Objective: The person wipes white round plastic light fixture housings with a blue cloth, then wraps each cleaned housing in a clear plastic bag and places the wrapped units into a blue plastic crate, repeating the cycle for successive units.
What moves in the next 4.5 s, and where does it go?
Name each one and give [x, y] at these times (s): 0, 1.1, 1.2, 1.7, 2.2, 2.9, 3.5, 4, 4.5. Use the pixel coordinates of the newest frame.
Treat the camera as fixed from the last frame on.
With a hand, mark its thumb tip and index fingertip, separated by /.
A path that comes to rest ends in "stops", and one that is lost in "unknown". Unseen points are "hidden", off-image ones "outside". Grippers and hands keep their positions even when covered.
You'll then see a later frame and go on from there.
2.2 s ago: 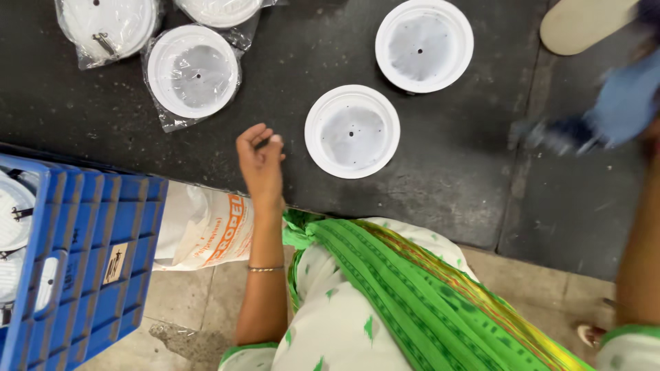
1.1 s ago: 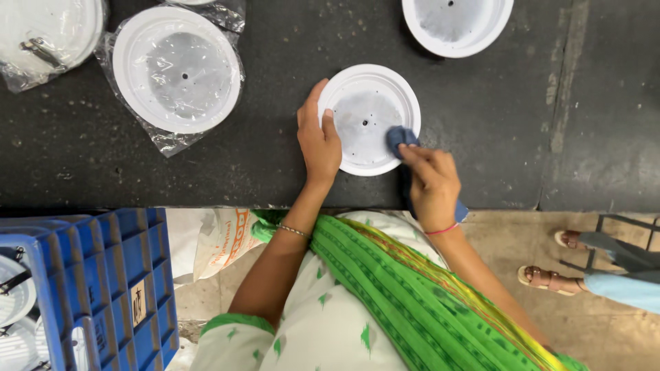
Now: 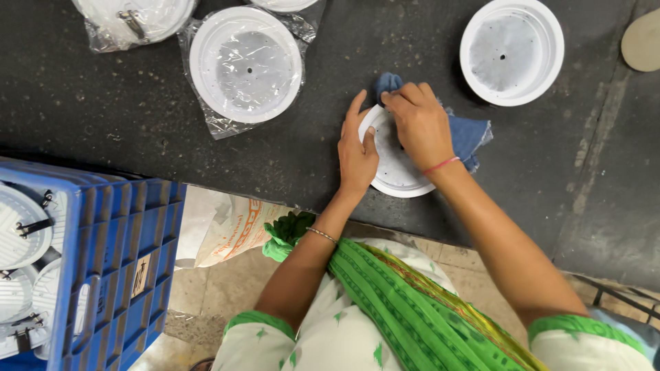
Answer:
white round light housing: [405, 147] [412, 144] [412, 144] [412, 144] [410, 143] [413, 136] [432, 132] stops
blue cloth: [454, 129] [448, 122] [451, 131] [449, 137] [443, 149] [441, 152] [437, 198] [445, 211] [478, 182]
left hand: [370, 129]/[362, 93] [377, 128]/[362, 88] [376, 128]/[362, 87] [376, 126]/[363, 86] [373, 128]/[358, 83] [400, 88]/[401, 76] [407, 92]/[406, 82] stops
right hand: [400, 109]/[390, 95] [416, 104]/[406, 91] [410, 107]/[399, 92] [405, 110]/[394, 95] [392, 119]/[380, 102] [380, 140]/[360, 130] [412, 198]/[396, 178] [416, 201]/[408, 179] [475, 161]/[471, 149]

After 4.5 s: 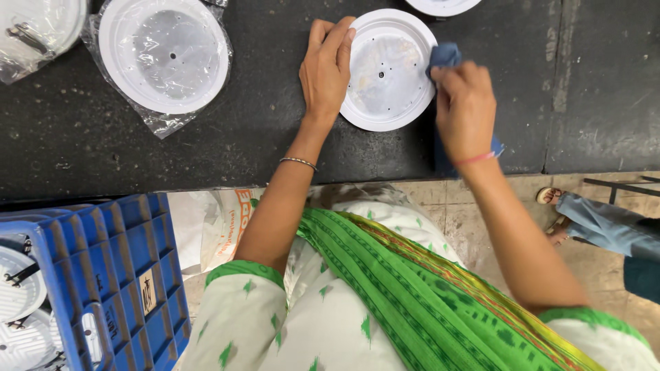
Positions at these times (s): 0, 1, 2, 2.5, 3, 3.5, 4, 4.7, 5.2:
white round light housing: [386, 70] [311, 62] stops
white round light housing: [443, 3] [443, 3] outside outside outside outside [469, 3] [464, 5] [473, 0]
blue cloth: [450, 108] [476, 147] [493, 14] [468, 20] [467, 27] [477, 27] [479, 27] [478, 22] [509, 67]
left hand: [351, 32]/[351, 21] outside [421, 62]/[392, 14] [422, 63]/[395, 13] [424, 58]/[397, 9] [425, 57]/[398, 6] [424, 56]/[397, 6] [421, 54]/[394, 4] [386, 18]/outside
right hand: [441, 87]/[433, 75] [470, 107]/[469, 89] outside outside outside outside outside outside [445, 80]/[423, 63]

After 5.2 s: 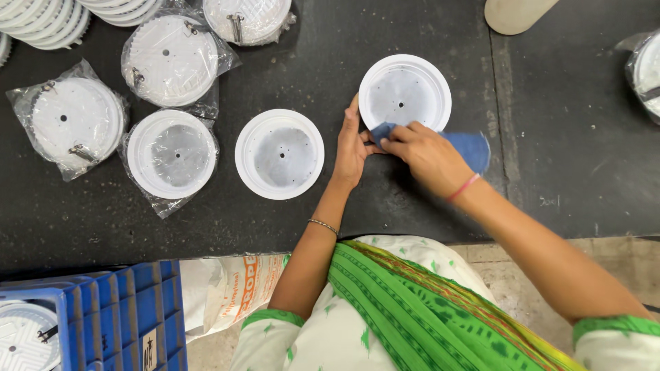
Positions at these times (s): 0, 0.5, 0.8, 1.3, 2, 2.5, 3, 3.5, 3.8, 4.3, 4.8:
white round light housing: [404, 100] [403, 101] [405, 100] [403, 94] [406, 99] [404, 99] [404, 100] [433, 92] [423, 106] stops
blue cloth: [449, 147] [476, 176] [486, 90] [507, 91] [459, 145] [485, 85] [488, 90] [552, 129] [558, 135] hidden hidden
left hand: [347, 113]/[364, 92] [380, 130]/[358, 95] [380, 130]/[359, 96] [381, 126]/[357, 92] [379, 127]/[359, 92] [381, 128]/[361, 93] [381, 127]/[362, 92] [409, 117]/[384, 93] [364, 201]/[364, 183] [275, 260]/[256, 261] [282, 258]/[293, 267]
right hand: [406, 156]/[385, 143] [446, 149]/[428, 130] [439, 83]/[424, 75] [450, 90]/[432, 83] [450, 110]/[440, 98] [432, 79]/[415, 59] [441, 84]/[426, 67] [542, 118]/[537, 104] [486, 145]/[486, 130] [336, 278]/[316, 275] [287, 268]/[269, 267]

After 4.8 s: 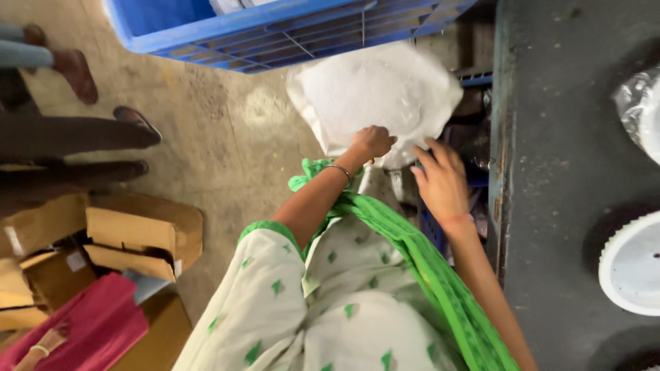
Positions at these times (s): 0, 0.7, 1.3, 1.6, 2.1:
clear plastic bag: hidden hidden hidden [373, 150] [459, 160]
left hand: [400, 139]/[385, 148] [388, 151]/[387, 131] [394, 158]/[389, 141] [365, 148]/[358, 134] [390, 123]/[405, 81]
right hand: [414, 174]/[413, 152] [407, 199]/[407, 187] [411, 215]/[410, 203] [410, 189]/[410, 175] [530, 169]/[530, 155]

